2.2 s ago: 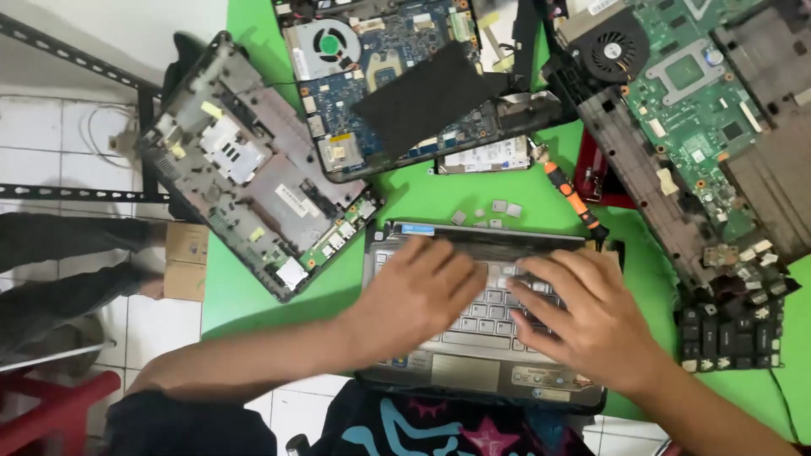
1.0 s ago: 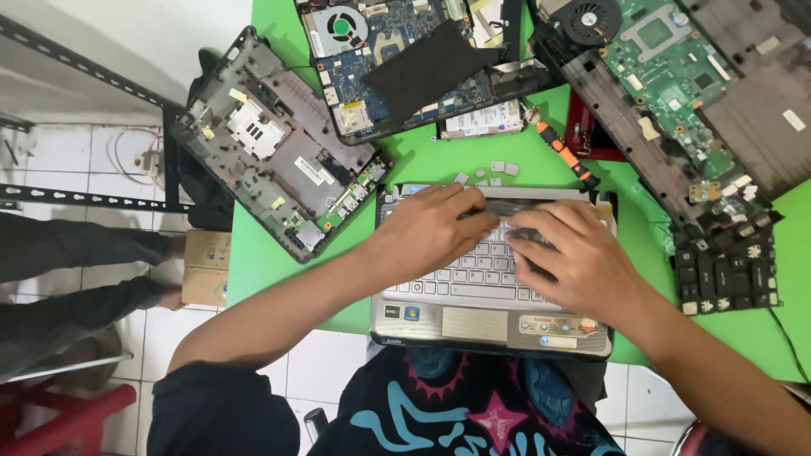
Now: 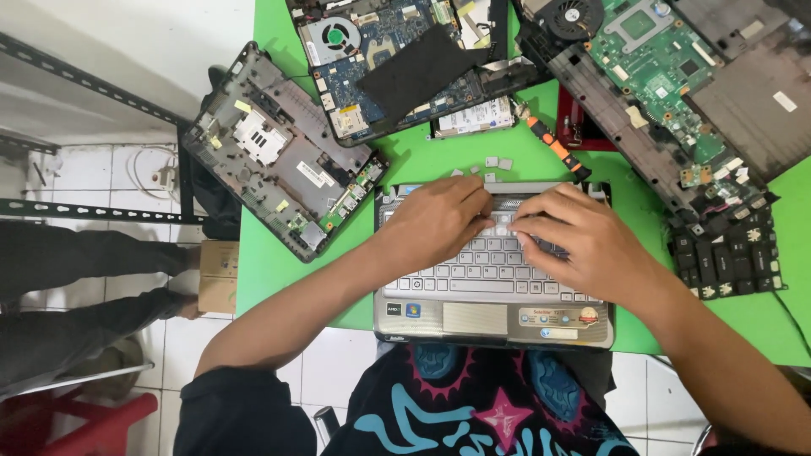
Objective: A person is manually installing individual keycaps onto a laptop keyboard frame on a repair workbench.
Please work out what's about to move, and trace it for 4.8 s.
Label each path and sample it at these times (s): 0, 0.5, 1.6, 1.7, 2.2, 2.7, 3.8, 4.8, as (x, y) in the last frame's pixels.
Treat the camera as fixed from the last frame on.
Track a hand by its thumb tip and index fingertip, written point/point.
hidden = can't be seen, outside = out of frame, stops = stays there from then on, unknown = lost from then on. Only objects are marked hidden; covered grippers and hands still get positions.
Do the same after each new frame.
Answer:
left hand: (489, 223)/(482, 213) (488, 223)/(479, 215) (491, 221)/(486, 201) (490, 221)/(485, 201) (476, 233)/(478, 218) (467, 238)/(476, 235) (474, 237)/(472, 229) (467, 234)/(467, 225)
right hand: (520, 234)/(516, 231) (520, 233)/(517, 231) (516, 233)/(513, 225) (516, 236)/(512, 225) (508, 254)/(506, 239) (513, 243)/(510, 237) stops

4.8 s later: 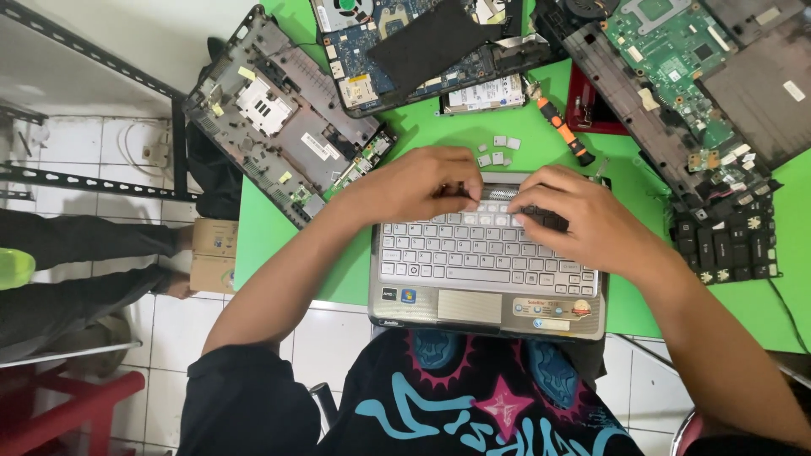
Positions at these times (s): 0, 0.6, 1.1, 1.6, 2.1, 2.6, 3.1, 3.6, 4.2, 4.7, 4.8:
square gray keycap: (499, 141) (499, 141) (499, 141) (487, 138) (475, 136) (462, 134) (478, 138) (493, 141) hidden hidden hidden
square gray keycap: (497, 158) (497, 158) (497, 158) (476, 163) (465, 162) (439, 161) stops
left hand: (473, 210)/(474, 200) (466, 166)/(464, 159) (467, 153)/(469, 146) (455, 138)/(460, 134) (428, 133)/(440, 126) (433, 140)/(437, 134) (441, 140)/(449, 138) (456, 150)/(449, 157) (448, 128)/(451, 125) (441, 136)/(452, 136) (440, 133)/(453, 130)
right hand: (523, 217)/(518, 212) (523, 163)/(516, 155) (525, 160)/(518, 153) (488, 150)/(487, 149) (481, 150)/(478, 143) (472, 130)/(463, 130) (500, 155)/(489, 146) (504, 149)/(489, 139) (501, 165)/(492, 154) (511, 144)/(508, 141) (518, 141)/(515, 138)

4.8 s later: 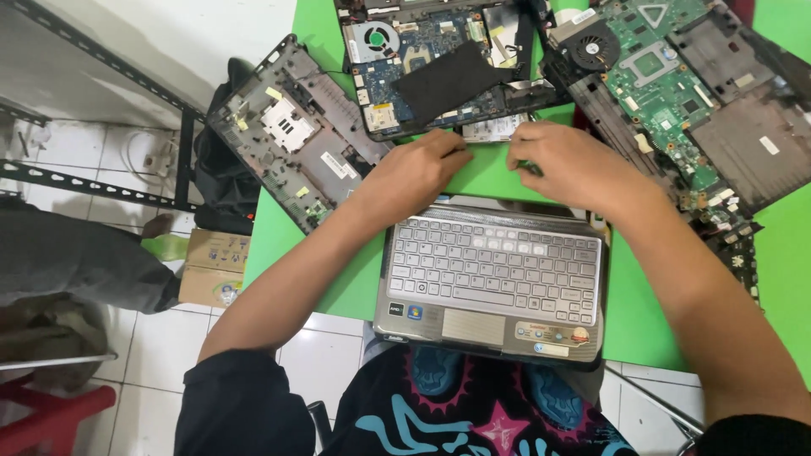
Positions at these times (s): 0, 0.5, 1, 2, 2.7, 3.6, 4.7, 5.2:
left hand: (453, 163)/(465, 160) (477, 240)/(475, 230) (483, 239)/(477, 225) (475, 241)/(475, 230) (475, 233)/(469, 231) (469, 231)/(481, 232) (480, 228)/(479, 229) (485, 226)/(483, 225)
right hand: (524, 175)/(521, 172) (514, 218)/(511, 214) (509, 213)/(505, 204) (510, 214)/(506, 205) (507, 216)/(502, 204) (506, 217)/(503, 201) (511, 217)/(515, 209) (511, 217)/(507, 205)

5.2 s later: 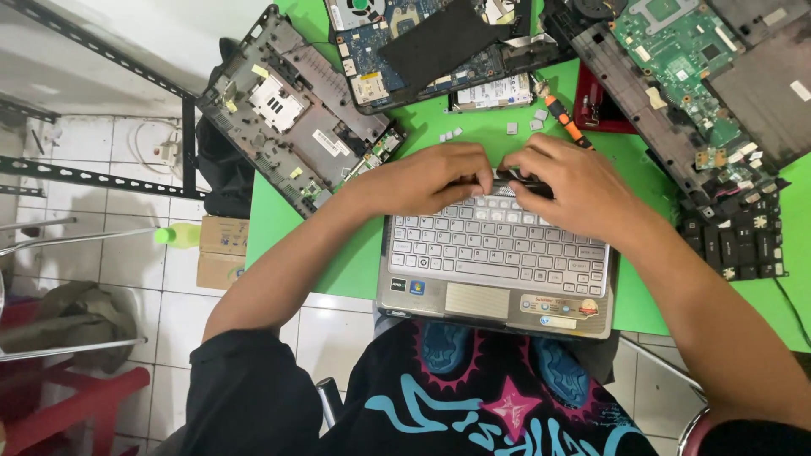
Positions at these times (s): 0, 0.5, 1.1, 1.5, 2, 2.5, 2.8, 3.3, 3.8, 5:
left hand: (485, 195)/(483, 193) (449, 133)/(452, 130) (447, 122)/(453, 114) (472, 204)/(477, 201) (472, 208)/(471, 197) (472, 209)/(470, 203) (469, 208)/(469, 204) (465, 189)/(463, 188) (447, 137)/(448, 133) (458, 180)/(465, 170)

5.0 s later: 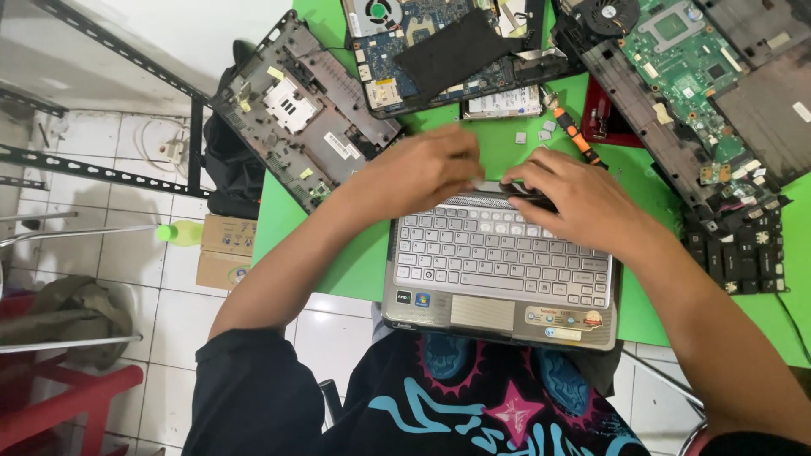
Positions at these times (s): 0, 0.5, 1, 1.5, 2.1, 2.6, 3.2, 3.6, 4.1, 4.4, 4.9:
left hand: (468, 186)/(475, 176) (468, 215)/(463, 210) (467, 217)/(462, 212) (466, 214)/(462, 214) (465, 218)/(457, 215) (460, 156)/(457, 148) (466, 132)/(460, 137) (454, 185)/(456, 180) (450, 220)/(455, 213) (451, 221)/(451, 212) (450, 220)/(449, 215)

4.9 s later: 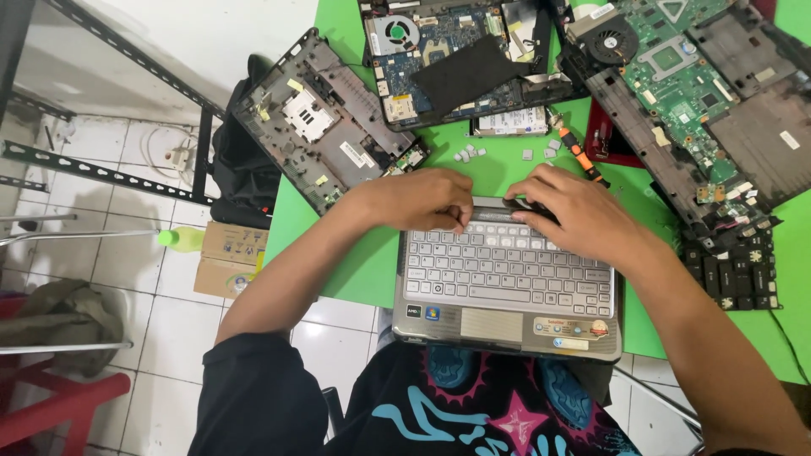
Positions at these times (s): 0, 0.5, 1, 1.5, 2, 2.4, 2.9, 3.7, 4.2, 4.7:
silver laptop base with keyboard: (508, 275) (508, 275) (508, 275) (520, 273) (535, 272) stops
left hand: (460, 231)/(458, 226) (461, 240)/(459, 234) (471, 175)/(470, 171) (459, 229)/(475, 211) (478, 221)/(502, 211) (482, 228)/(502, 215) (481, 193)/(480, 195) (467, 163)/(478, 158) (472, 224)/(488, 208) (466, 218)/(479, 217)
right hand: (517, 219)/(513, 200) (518, 219)/(513, 198) (518, 219)/(514, 199) (532, 213)/(526, 197) (548, 215)/(543, 196) stops

